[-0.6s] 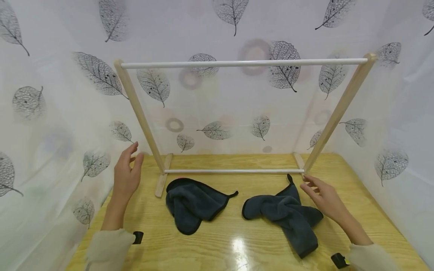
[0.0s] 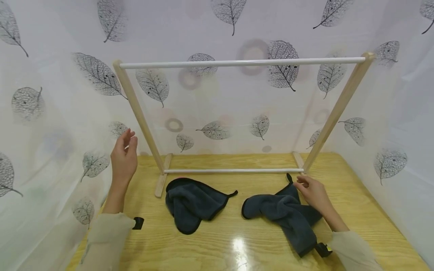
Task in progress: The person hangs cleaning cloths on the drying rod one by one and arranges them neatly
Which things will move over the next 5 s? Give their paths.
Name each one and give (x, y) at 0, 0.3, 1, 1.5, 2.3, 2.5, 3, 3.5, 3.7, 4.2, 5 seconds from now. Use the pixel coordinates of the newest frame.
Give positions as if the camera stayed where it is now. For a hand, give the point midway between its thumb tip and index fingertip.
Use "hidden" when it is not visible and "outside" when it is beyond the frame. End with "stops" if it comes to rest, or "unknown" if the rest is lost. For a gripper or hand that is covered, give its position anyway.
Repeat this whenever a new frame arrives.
dark gray cleaning cloth with pink underside: (287, 212) (287, 212) (287, 212) (285, 211) (284, 211) (285, 210) (287, 206) (289, 197) (291, 193) (304, 172) (293, 123)
left hand: (131, 132) (128, 123) (124, 94) (128, 88) stops
right hand: (296, 181) (294, 183) (291, 185) (292, 186) (292, 186) (294, 185) (298, 178) (299, 165) (301, 159) (310, 132) (309, 69)

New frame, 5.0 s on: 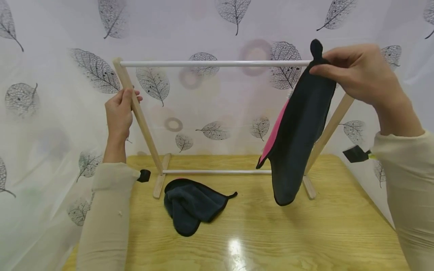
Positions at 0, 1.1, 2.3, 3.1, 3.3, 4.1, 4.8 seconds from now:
dark gray cleaning cloth with pink underside: (300, 124) (297, 93) (294, 100) stops
left hand: (131, 87) (132, 86) (131, 86) (122, 83) (149, 87) (241, 119) (280, 132)
right hand: (314, 71) (303, 31) (298, 48) stops

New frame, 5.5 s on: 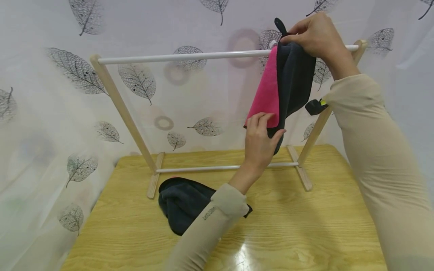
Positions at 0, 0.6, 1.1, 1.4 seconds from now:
dark gray cleaning cloth with pink underside: (285, 90) (284, 90) (278, 96) (270, 99)
left hand: (280, 122) (269, 118) (237, 115) (220, 107)

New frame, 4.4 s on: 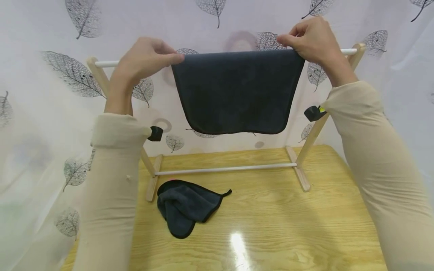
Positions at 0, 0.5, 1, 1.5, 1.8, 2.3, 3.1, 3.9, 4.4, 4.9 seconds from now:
left hand: (178, 56) (176, 56) (173, 50) (173, 48) (174, 50) (177, 58) (174, 57) (173, 54) stops
right hand: (283, 41) (285, 42) (283, 48) (282, 52) (283, 50) (285, 55) (284, 49) (282, 50) (284, 53) (282, 54)

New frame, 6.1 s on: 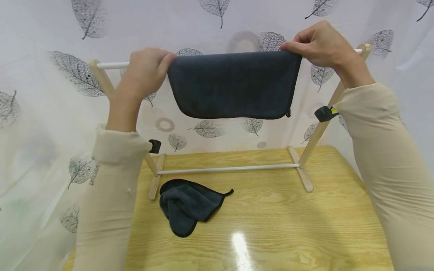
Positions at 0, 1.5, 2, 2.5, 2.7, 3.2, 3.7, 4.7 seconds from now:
dark gray cleaning cloth with pink underside: (234, 75) (233, 75) (233, 75) (233, 75) (234, 75) (233, 76) (230, 77) (213, 78)
left hand: (175, 58) (151, 60) (167, 76) (172, 74) (172, 74) (173, 72) (169, 72) (154, 73)
right hand: (286, 54) (286, 52) (286, 52) (286, 52) (286, 52) (286, 51) (287, 49) (322, 48)

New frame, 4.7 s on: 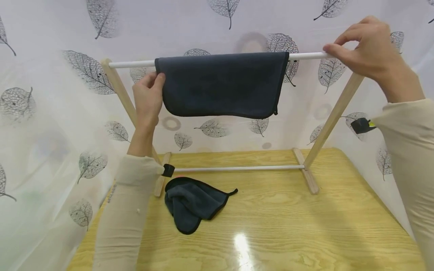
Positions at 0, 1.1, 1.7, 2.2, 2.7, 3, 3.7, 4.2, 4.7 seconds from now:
dark gray cleaning cloth with pink underside: (221, 78) (201, 79) (188, 80) (176, 81) stops
left hand: (163, 72) (144, 74) (129, 74) (116, 73) (112, 73) (113, 74) (108, 78) (122, 109) (167, 141)
right hand: (331, 49) (358, 48) stops

